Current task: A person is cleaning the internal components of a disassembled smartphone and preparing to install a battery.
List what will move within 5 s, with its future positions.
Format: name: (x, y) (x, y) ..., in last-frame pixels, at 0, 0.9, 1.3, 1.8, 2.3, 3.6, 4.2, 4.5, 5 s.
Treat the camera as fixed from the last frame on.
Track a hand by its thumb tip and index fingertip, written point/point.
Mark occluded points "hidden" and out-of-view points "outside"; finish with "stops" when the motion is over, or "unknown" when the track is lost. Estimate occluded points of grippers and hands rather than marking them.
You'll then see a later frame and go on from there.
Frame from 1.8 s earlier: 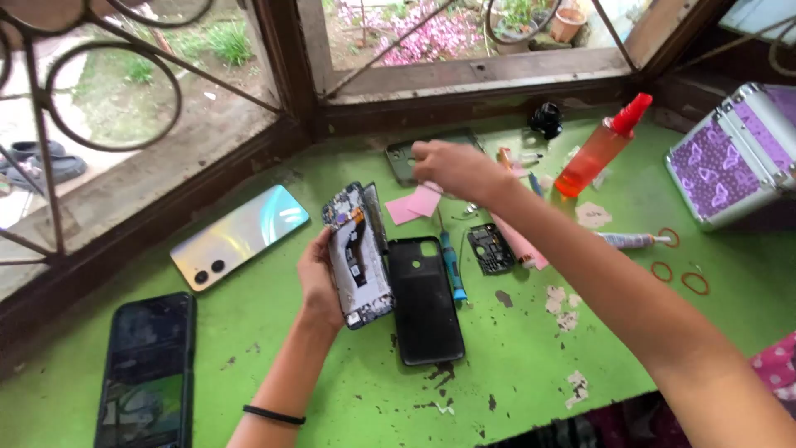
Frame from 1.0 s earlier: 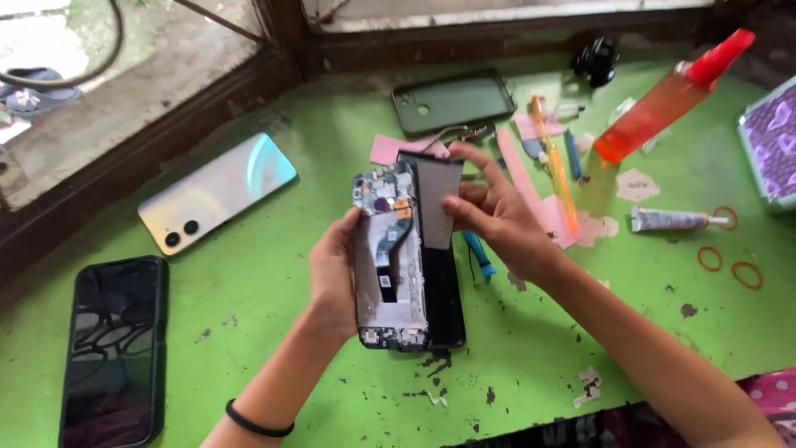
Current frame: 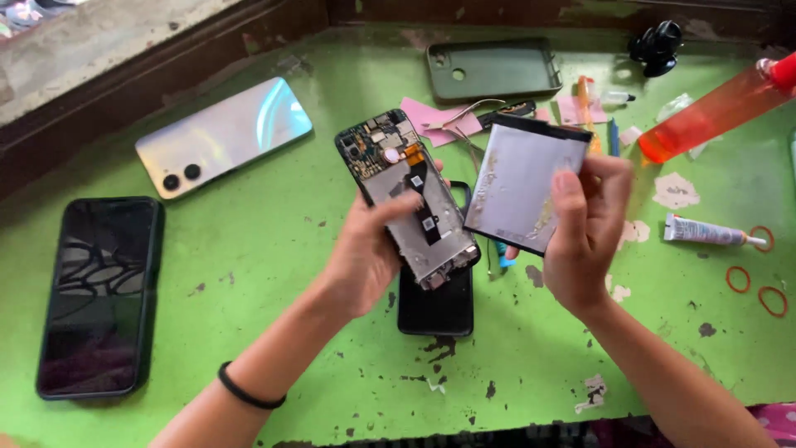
disassembled smartphone body: (408, 199) (451, 246) (455, 258) (453, 258) (450, 260) (456, 270) (456, 275) stops
silver phone battery: (527, 184) (491, 253) (464, 266) (472, 273) (470, 291) (466, 294) (470, 297) (464, 299) (461, 303)
left hand: (420, 201)/(412, 172) (449, 238)/(454, 215) (441, 226)/(440, 216) (439, 217)/(430, 218) (430, 222)/(433, 221) (444, 271)/(455, 228) (424, 260)/(445, 240) (423, 257)/(450, 238) (425, 254)/(455, 245)
right hand: (564, 179)/(568, 178) (473, 263)/(517, 232) (486, 234)/(507, 231) (493, 238)/(500, 257) (475, 239)/(472, 252) (459, 247)/(454, 237) (465, 252)/(457, 245) (468, 245)/(460, 252) (462, 252)/(451, 256)

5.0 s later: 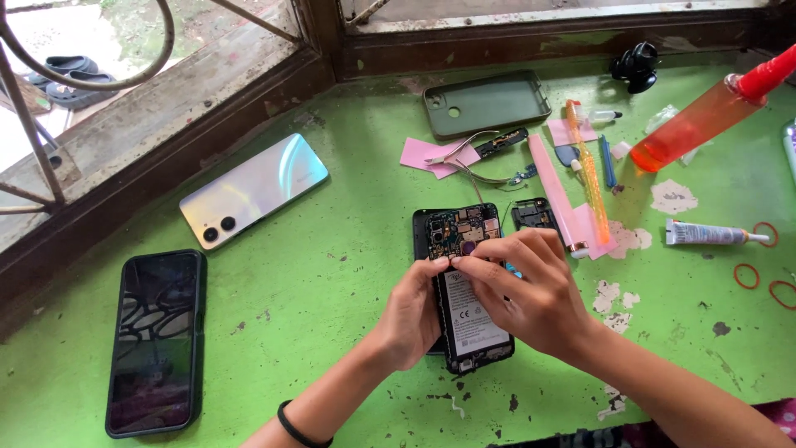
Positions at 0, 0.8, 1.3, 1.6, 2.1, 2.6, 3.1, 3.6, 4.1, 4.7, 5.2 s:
disassembled smartphone body: (469, 289) (460, 286) (458, 291) (444, 287) (444, 290) (442, 286) (450, 290) (438, 273) (417, 252) (461, 257) (464, 263)
silver phone battery: (474, 310) (475, 297) (466, 307) (443, 307) (443, 308) (442, 303) (449, 304) (437, 289) (420, 266) (469, 270) (469, 275)
left hand: (439, 268)/(465, 256) (431, 266)/(437, 277) (434, 251)/(442, 281) (418, 247)/(435, 260) (427, 243)/(442, 271) (420, 245)/(420, 265) (440, 243)/(448, 262) (408, 241)/(419, 241) (385, 220)/(394, 227) (400, 217)/(452, 229) (377, 215)/(389, 197)
right hand: (471, 263)/(461, 268) (468, 269)/(456, 248) (466, 276)/(455, 249) (494, 246)/(493, 217) (493, 231)/(493, 196) (491, 237)/(481, 192) (493, 223)/(477, 199) (488, 252)/(481, 206) (532, 210)/(522, 189) (491, 249)/(476, 209) (487, 254)/(474, 216)

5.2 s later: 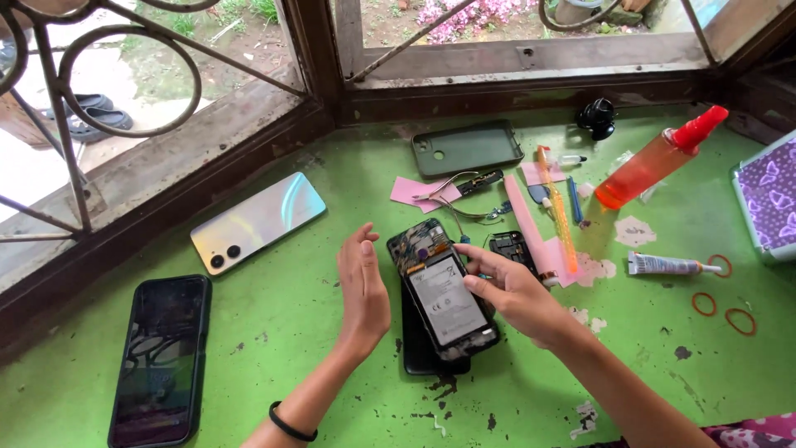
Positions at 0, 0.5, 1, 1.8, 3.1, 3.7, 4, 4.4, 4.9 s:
disassembled smartphone body: (443, 289) (440, 285) (438, 292) (435, 292) (464, 260) (467, 250) (464, 256) (441, 292) (435, 303)
silver phone battery: (448, 300) (442, 297) (440, 301) (436, 301) (465, 273) (470, 263) (465, 273) (444, 306) (436, 317)
left hand: (364, 245)/(377, 230) (409, 259)/(398, 282) (410, 262)/(397, 283) (414, 260)/(402, 271) (400, 250)/(401, 275) (403, 248)/(405, 278) (407, 273)/(406, 279) (416, 315)/(417, 324) (402, 312)/(405, 331)
right hand: (463, 281)/(452, 247) (463, 287)/(462, 256) (464, 290)/(458, 257) (452, 285)/(456, 256) (491, 248)/(475, 246) (495, 236)/(486, 234) (495, 248)/(485, 245) (469, 278)/(454, 278) (460, 288)/(446, 283)

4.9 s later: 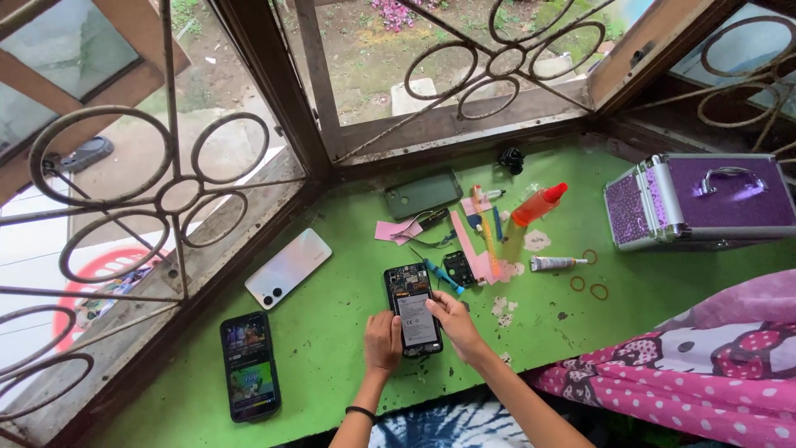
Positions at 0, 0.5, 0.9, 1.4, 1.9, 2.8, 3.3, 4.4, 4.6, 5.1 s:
disassembled smartphone body: (415, 310) (415, 312) (417, 319) (422, 323) (412, 318) (413, 316) (415, 320) (416, 331) (418, 331) (413, 309)
silver phone battery: (417, 319) (417, 323) (418, 329) (423, 334) (414, 328) (415, 327) (417, 329) (418, 339) (420, 340) (416, 317)
left hand: (396, 317)/(399, 326) (396, 319)/(399, 328) (403, 331)/(411, 325) (414, 343)/(411, 328) (405, 341)/(406, 327) (407, 336)/(406, 326) (413, 335)/(407, 323) (408, 345)/(405, 331) (404, 337)/(407, 332) (405, 302)/(406, 288)
right hand: (428, 303)/(420, 298) (429, 310)/(423, 304) (433, 317)/(426, 309) (436, 320)/(428, 313) (426, 314)/(419, 307) (430, 313)/(421, 307) (428, 315)/(425, 305) (433, 327)/(424, 315) (435, 328)/(426, 315) (425, 299)/(418, 286)

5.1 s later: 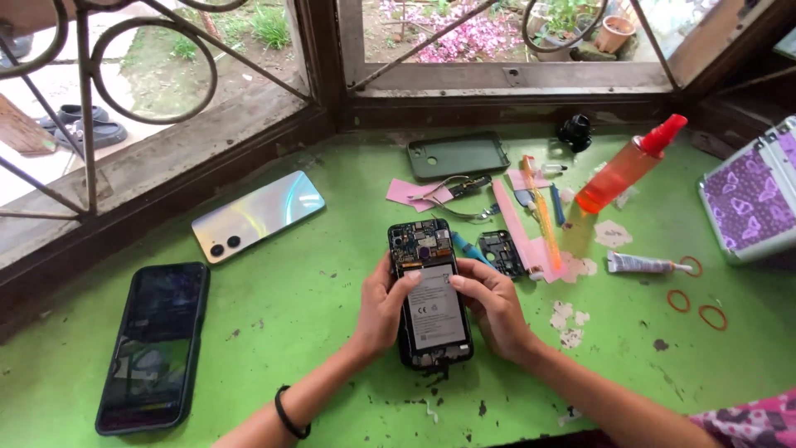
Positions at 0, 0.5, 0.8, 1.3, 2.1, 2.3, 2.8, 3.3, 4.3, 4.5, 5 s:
disassembled smartphone body: (430, 292) (428, 295) (425, 292) (422, 280) stops
silver phone battery: (434, 306) (431, 307) (428, 307) (426, 294) stops
left hand: (421, 273)/(424, 257) (423, 284)/(416, 250) (421, 282)/(417, 253) (415, 268)/(405, 235) (416, 265)/(402, 238) stops
right hand: (452, 279)/(440, 262) (454, 287)/(442, 272) (453, 289)/(440, 276) (456, 282)/(443, 263) (460, 290)/(448, 280) (460, 292)/(450, 281) (455, 283)/(443, 272) stops

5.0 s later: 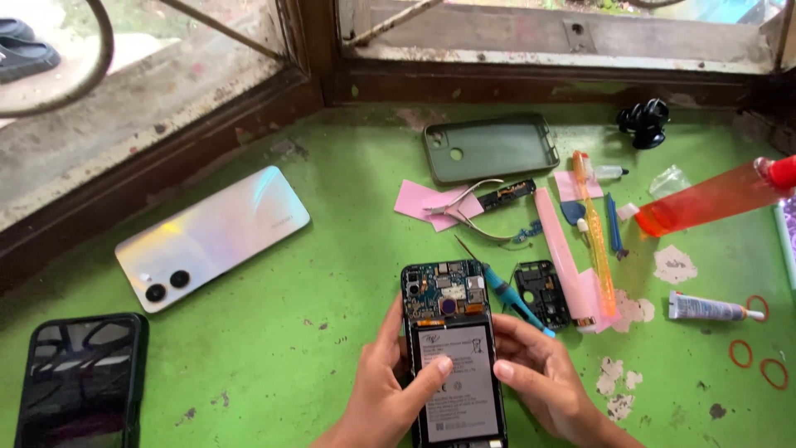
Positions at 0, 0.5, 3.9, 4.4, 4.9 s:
disassembled smartphone body: (453, 358) (455, 357) (474, 325) (483, 339) (573, 360)
silver phone battery: (456, 381) (460, 378) (479, 341) (490, 355) (579, 388)
right hand: (498, 369)/(471, 324) (499, 364)/(504, 281) (527, 333)/(512, 268) (528, 342)/(501, 276) (662, 389)/(619, 284)

